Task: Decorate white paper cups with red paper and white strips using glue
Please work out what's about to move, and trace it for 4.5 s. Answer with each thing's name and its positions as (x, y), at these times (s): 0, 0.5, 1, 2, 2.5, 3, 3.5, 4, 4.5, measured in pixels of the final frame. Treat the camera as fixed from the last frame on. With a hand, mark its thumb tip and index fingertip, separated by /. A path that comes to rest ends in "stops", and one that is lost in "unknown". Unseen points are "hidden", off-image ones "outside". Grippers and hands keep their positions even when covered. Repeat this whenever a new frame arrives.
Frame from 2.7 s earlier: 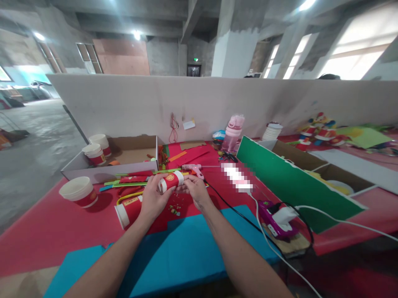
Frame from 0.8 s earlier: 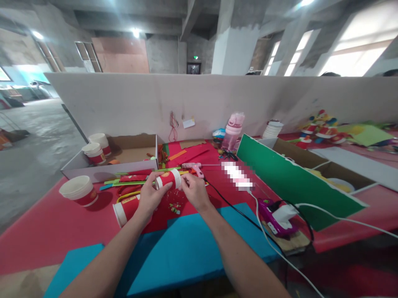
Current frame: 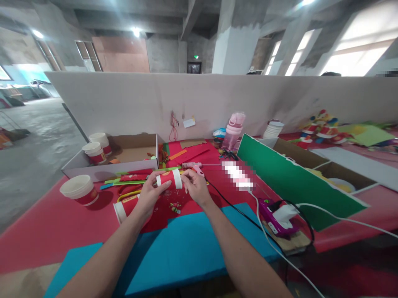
paper cup with red wrap and white strips: (169, 180) (167, 176) (172, 175) (176, 181) (173, 184) (173, 190) (179, 178) (179, 181) (179, 184)
left hand: (170, 181)/(166, 174) (168, 181)/(162, 172) (174, 185)/(162, 176) (168, 181)/(163, 192) (168, 182)/(167, 173) (166, 182)/(169, 179) (168, 181)/(168, 182) (168, 181)/(170, 185) (168, 183)/(169, 188)
right hand: (181, 175)/(182, 181) (181, 174)/(182, 178) (172, 185)/(176, 166) (175, 188)/(177, 169) (173, 190)/(169, 176) (172, 189)/(170, 181) (174, 182)/(179, 171) (175, 182)/(180, 175) (174, 183)/(180, 178)

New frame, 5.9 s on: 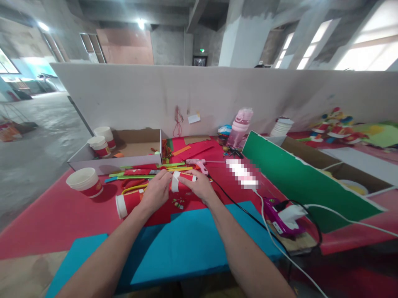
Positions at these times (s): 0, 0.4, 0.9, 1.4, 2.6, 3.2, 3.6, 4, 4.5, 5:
paper cup with red wrap and white strips: (182, 181) (184, 178) (171, 187) (168, 192) (173, 196) (172, 196) (174, 197) (170, 193) (175, 195) (173, 195)
left hand: (169, 182)/(174, 183) (163, 173)/(163, 179) (167, 173)/(168, 177) (168, 175)/(167, 182) (177, 182)/(176, 190) (174, 180)/(173, 189) (178, 182)/(177, 190) (171, 176)/(169, 183) (174, 180)/(172, 186) (173, 179)/(171, 186)
right hand: (179, 178)/(183, 176) (183, 174)/(184, 172) (180, 175)/(179, 166) (178, 181)/(175, 183) (182, 187)/(180, 186) (178, 184)/(178, 186) (184, 188)/(182, 188) (182, 186)/(177, 182) (176, 178)/(180, 184) (176, 183)/(176, 182)

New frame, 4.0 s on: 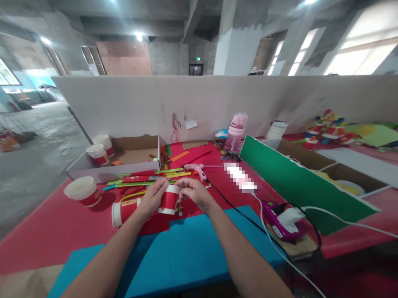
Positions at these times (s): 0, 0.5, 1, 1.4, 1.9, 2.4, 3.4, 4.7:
paper cup with red wrap and white strips: (169, 199) (174, 202) (171, 202) (174, 180) (173, 185) (174, 187) (166, 179) (168, 182)
left hand: (169, 183)/(167, 190) (172, 186)/(170, 193) (171, 185)/(169, 193) (172, 185)/(168, 170) (175, 187)/(169, 179) (176, 186)/(173, 181) (159, 174)/(166, 178) (166, 177)/(166, 178)
right hand: (180, 192)/(175, 188) (173, 184)/(178, 191) (174, 189)/(174, 188) (185, 176)/(185, 179) (186, 179)/(185, 185) (185, 176)/(188, 183) (175, 186)/(177, 181) (179, 183)/(177, 190)

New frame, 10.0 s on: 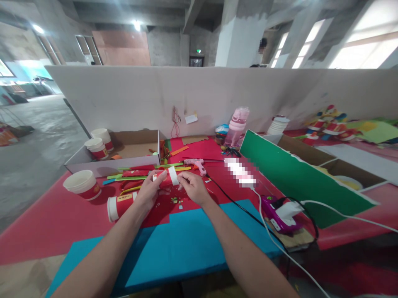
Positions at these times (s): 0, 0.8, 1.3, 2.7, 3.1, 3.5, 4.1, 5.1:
right hand: (178, 177)/(177, 184) (178, 176)/(175, 176) (179, 178)/(179, 177) (182, 173)/(180, 175) (183, 171)/(182, 173) (180, 174)/(178, 178) (183, 174)/(182, 179) (183, 174)/(183, 180)

